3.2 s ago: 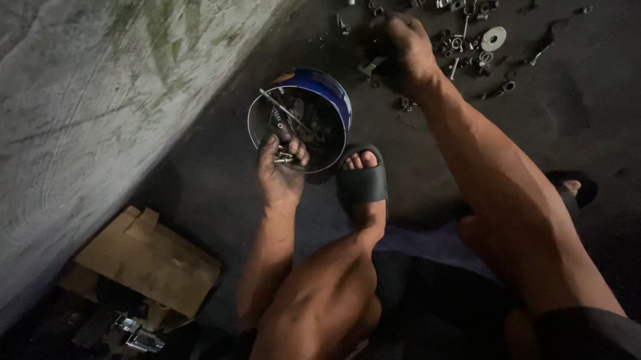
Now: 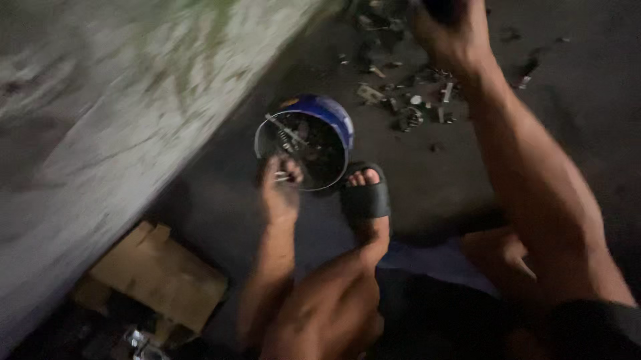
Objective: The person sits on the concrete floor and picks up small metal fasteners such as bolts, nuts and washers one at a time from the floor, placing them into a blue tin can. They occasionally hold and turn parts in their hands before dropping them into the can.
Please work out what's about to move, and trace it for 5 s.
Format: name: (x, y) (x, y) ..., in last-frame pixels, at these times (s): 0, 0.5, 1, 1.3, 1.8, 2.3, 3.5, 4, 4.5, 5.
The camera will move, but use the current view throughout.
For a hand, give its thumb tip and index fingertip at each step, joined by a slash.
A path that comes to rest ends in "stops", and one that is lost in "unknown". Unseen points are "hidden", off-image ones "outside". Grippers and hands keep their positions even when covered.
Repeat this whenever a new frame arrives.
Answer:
handful of bolts and nuts: (282, 176) (334, 167) (315, 174) (329, 193) (321, 191) (322, 188) (320, 193) (315, 187) (309, 177) (309, 177)
long silver bolt: hidden (364, 136) (341, 168) (348, 168) (348, 174) (343, 178) (340, 184) (334, 177) hidden hidden
left hand: (271, 157)/(283, 157) (320, 152)/(332, 165) (333, 160)/(334, 163) (357, 190)/(351, 175) (345, 181)/(341, 171) (343, 184)/(338, 180) (341, 188)/(335, 181) (333, 182)/(327, 177) (326, 172)/(318, 161) (327, 173)/(320, 165)
right hand: (424, 19)/(424, 10) (362, 148)/(362, 140) (346, 174)/(345, 161) (360, 165)/(351, 164) (367, 171)/(359, 169) (363, 173)/(358, 168) (354, 188)/(351, 180) (359, 184)/(357, 174) (448, 132)/(463, 122) (450, 107)/(464, 103)

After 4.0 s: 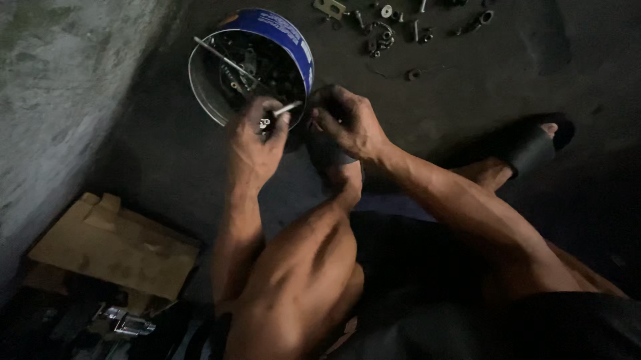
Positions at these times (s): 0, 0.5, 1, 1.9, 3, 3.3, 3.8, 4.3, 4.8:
handful of bolts and nuts: (264, 123) (257, 111) (257, 111) (260, 109) (261, 107) (262, 103) (260, 109) (264, 103) (263, 104)
short metal sleeve: hidden hidden hidden hidden hidden hidden hidden (430, 8) (429, 32)
left hand: (286, 115)/(279, 109) (277, 103)/(266, 90) (279, 104)/(270, 95) (283, 101)/(273, 92) (284, 98)/(274, 91) (284, 96)/(275, 87) (282, 100)/(273, 93) (284, 94)/(275, 84) (284, 94)/(275, 83)
right hand: (319, 115)/(316, 104) (422, 46)/(439, 31) (424, 10)/(440, 5) outside outside outside outside (443, 12)/outside (444, 34)/(430, 21)

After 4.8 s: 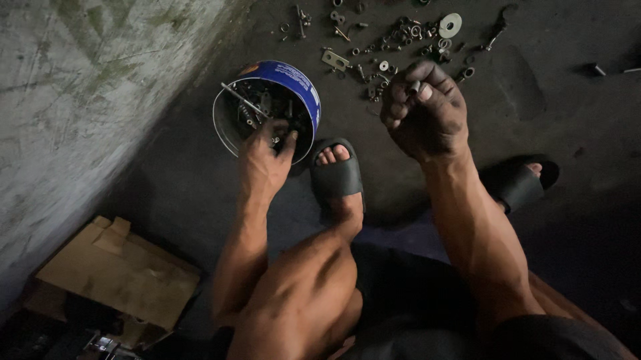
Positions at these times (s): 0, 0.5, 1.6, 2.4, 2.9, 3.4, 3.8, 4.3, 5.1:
handful of bolts and nuts: (275, 141) (276, 141) (275, 141) hidden hidden hidden hidden hidden (265, 113)
short metal sleeve: (415, 88) (390, 110) (367, 119) hidden hidden hidden hidden hidden hidden
left hand: (294, 133)/(286, 124) (297, 133)/(290, 127) (295, 134)/(288, 126) (310, 137)/(311, 129) (247, 148)/(267, 145) (180, 283)/(188, 273) (109, 332)/(124, 320) (216, 153)/(227, 154) (226, 101)/(264, 88)
right hand: (427, 90)/(415, 80) (401, 117)/(402, 103) (371, 123)/(371, 115) (330, 142)/(327, 131) (271, 149)/(262, 132) outside outside (396, 59)/(401, 50) (386, 54)/(390, 41)

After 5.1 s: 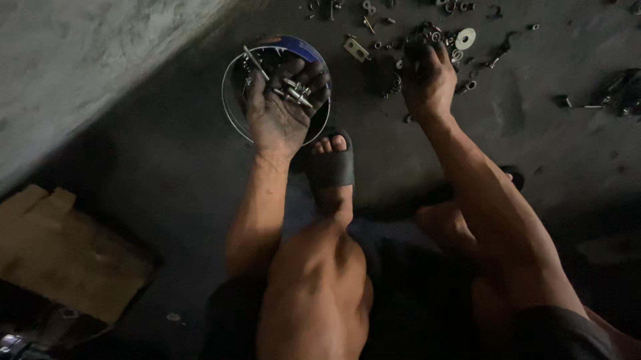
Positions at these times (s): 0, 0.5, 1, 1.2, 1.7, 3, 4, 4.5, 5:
handful of bolts and nuts: (294, 90) (284, 82) (257, 77) (248, 75) (265, 67) (269, 72) (257, 71) (257, 74) (269, 76)
long silver bolt: (298, 98) (285, 90) (259, 86) (251, 84) (266, 77) (270, 82) (259, 81) (258, 84) (272, 86)
left hand: (255, 70)/(300, 64) (237, 64)/(285, 54) (206, 63)/(257, 50) (193, 63)/(244, 48) (207, 52)/(264, 44) (210, 55)/(268, 48) (198, 58)/(253, 44) (198, 60)/(253, 48) (220, 57)/(268, 51)
right hand: (404, 59)/(410, 48) (366, 26)/outside (390, 38)/(397, 19) (317, 125)/(319, 101) (316, 141)/(317, 108) unknown

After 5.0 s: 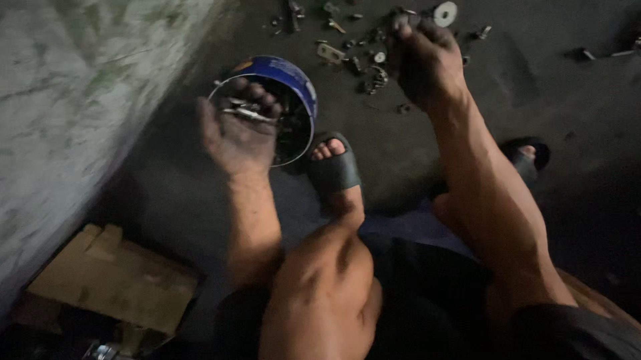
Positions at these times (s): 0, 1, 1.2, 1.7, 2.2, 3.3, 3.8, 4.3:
handful of bolts and nuts: (246, 106) (251, 106) (246, 107) (244, 106) (240, 110) (240, 122) (217, 120) (210, 123)
small screw and washers: (401, 22) (353, 105) (343, 107) (311, 111) hidden hidden hidden hidden
left hand: (198, 100)/(239, 85) (198, 99)/(246, 84) (192, 102)/(239, 85) (184, 107)/(237, 88) (180, 112)/(228, 86) (223, 101)/(242, 97) (198, 101)/(219, 99) (192, 106)/(214, 104)
right hand: (409, 28)/(404, 37) (359, 92)/(349, 97) (351, 94)/(341, 98) (321, 108)/(312, 110) (293, 149)/(288, 129) (352, 119)/(356, 97) (357, 138)/(357, 114) (359, 142)/(357, 117)

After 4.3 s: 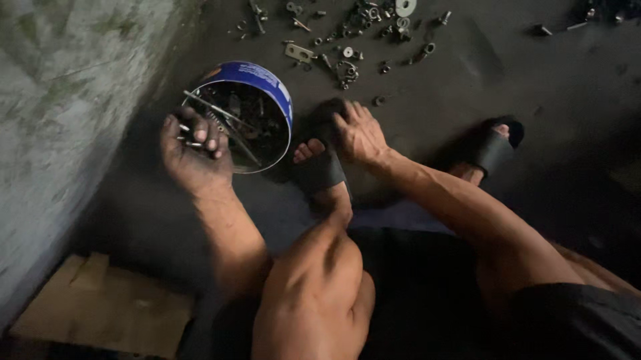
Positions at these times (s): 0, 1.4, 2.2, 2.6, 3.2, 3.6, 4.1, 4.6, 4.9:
blue tin can: (236, 117) (236, 117) (261, 129) (256, 129) (244, 123) stops
handful of bolts and nuts: (187, 135) (169, 151) (209, 159) (205, 164) (200, 162) (177, 170) (171, 165) (173, 163) (180, 161)
left hand: (166, 120)/(189, 116) (175, 132)/(177, 134) (221, 147)/(196, 134) (217, 150)/(198, 137) (208, 152)/(201, 142) (184, 150)/(182, 143) (179, 139)/(178, 135) (179, 138)/(178, 133) (187, 138)/(189, 134)
right hand: (341, 140)/(336, 115) (342, 87)/(351, 72) (301, 129)/(301, 112) (317, 142)/(322, 132) (336, 143)/(337, 116) (358, 144)/(361, 123) (400, 105)/(406, 94) (298, 149)/(298, 132) (327, 73)/(329, 65)

